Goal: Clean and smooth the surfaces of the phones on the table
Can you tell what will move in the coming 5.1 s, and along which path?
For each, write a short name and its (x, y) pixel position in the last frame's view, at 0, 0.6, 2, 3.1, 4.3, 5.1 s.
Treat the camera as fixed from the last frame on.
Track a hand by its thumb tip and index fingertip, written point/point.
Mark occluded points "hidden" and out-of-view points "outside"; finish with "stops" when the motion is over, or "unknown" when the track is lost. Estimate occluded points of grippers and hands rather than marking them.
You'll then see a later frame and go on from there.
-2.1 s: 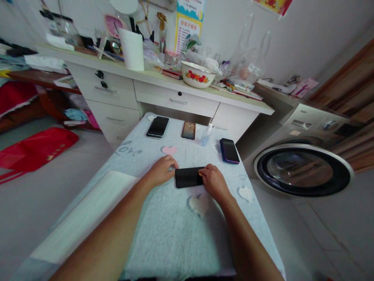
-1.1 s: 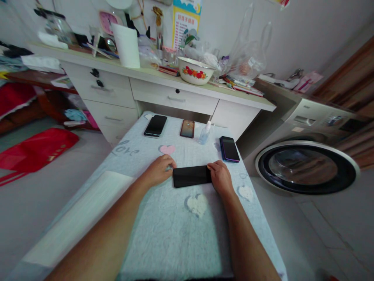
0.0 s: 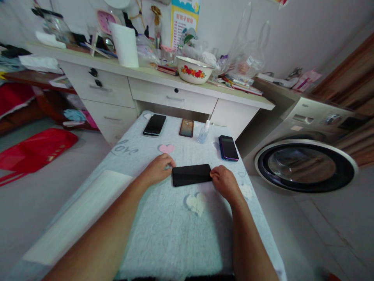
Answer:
right hand: (216, 176)/(211, 176) (203, 175)/(199, 176) (189, 179)/(183, 180) (186, 185)/(179, 186) (191, 184)/(185, 184) (200, 180)/(194, 182)

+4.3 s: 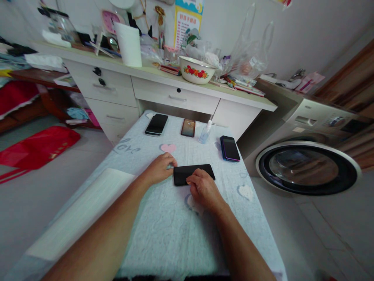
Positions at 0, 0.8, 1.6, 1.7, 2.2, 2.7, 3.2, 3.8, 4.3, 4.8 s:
right hand: (192, 184)/(186, 184) (201, 180)/(195, 182) stops

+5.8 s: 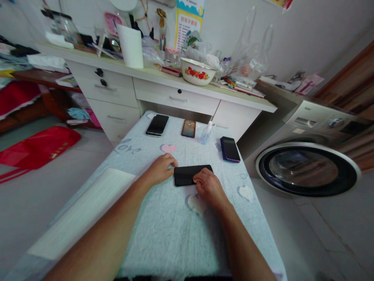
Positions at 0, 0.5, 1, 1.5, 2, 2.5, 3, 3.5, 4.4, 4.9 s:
left hand: (171, 170)/(177, 169) (171, 169)/(176, 169) (172, 170)/(177, 169) (172, 169)/(175, 169) (173, 170)/(174, 171) (173, 179)/(174, 171) (174, 192)/(175, 173) (176, 188)/(176, 171) (178, 188)/(179, 176) (175, 177)/(183, 176)
right hand: (200, 182)/(193, 182) (194, 185)/(187, 186) (205, 183)/(197, 184) (216, 180)/(209, 180) (216, 173)/(211, 172) (216, 173)/(211, 173) (216, 173)/(213, 173) (218, 175)/(216, 177) (210, 174)/(210, 177) (209, 174)/(207, 176)

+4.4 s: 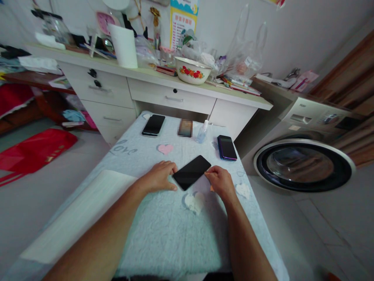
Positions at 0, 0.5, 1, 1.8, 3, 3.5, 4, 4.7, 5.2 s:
black smartphone: (192, 173) (192, 172) (192, 171) (193, 171) (202, 180) (216, 184) (236, 185) (237, 181) (237, 181)
small orange wipe: (212, 187) (209, 188) (203, 187) (206, 182) (218, 190) (229, 198) (246, 195) hidden hidden
left hand: (175, 187)/(176, 176) (172, 177)/(180, 176) (180, 178)/(183, 176) (184, 173)/(186, 171) (196, 183)/(197, 178) (209, 185)/(208, 178) (228, 190)/(229, 180) (235, 188)/(236, 185) (235, 190)/(235, 186)
right hand: (207, 173)/(207, 176) (206, 173)/(204, 174) (202, 173)/(201, 175) (203, 168)/(204, 170) (215, 174)/(213, 175) (225, 182)/(221, 183) (242, 181)/(237, 184) (243, 177)/(238, 180) (243, 177)/(238, 180)

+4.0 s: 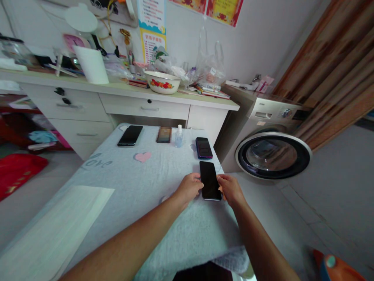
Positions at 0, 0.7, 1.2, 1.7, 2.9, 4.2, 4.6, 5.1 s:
black smartphone: (130, 135) (130, 135) (130, 135) (130, 135) (131, 135) (127, 137) (127, 138) (152, 160)
small orange wipe: (221, 188) hidden hidden hidden (173, 171) (173, 171) (173, 171) (175, 169)
left hand: (203, 186)/(204, 178) (209, 183)/(210, 180) (210, 185)/(211, 182) (211, 187)/(211, 182) (138, 147)/(119, 141) (132, 148)/(117, 145) (130, 144)/(119, 148) (151, 172)/(141, 165)
right hand: (216, 176)/(213, 180) (219, 173)/(216, 176) (219, 173)/(215, 177) (221, 173)/(217, 177) (176, 170)/(172, 170) (176, 170)/(172, 171) (175, 170)/(172, 171) (178, 167)/(177, 167)

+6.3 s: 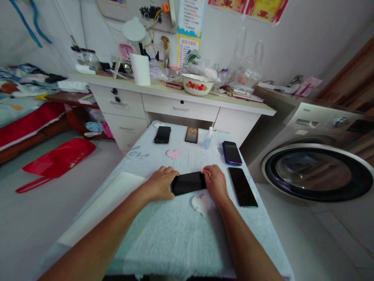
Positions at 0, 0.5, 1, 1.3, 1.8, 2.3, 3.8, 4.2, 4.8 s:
black smartphone: (189, 183) (189, 183) (189, 183) (189, 183) (191, 182) (194, 182) (201, 182) stops
left hand: (173, 196)/(181, 178) (176, 197)/(178, 179) (176, 193)/(180, 175) (177, 194)/(179, 175) (178, 194)/(175, 177) (182, 193)/(179, 177) stops
right hand: (206, 171)/(202, 172) (207, 173)/(204, 175) (195, 176)/(192, 178) (202, 175)/(198, 176) (210, 173)/(207, 175) (195, 175)/(193, 176) (183, 179)/(179, 178) (183, 182)/(177, 183) (185, 177)/(181, 179)

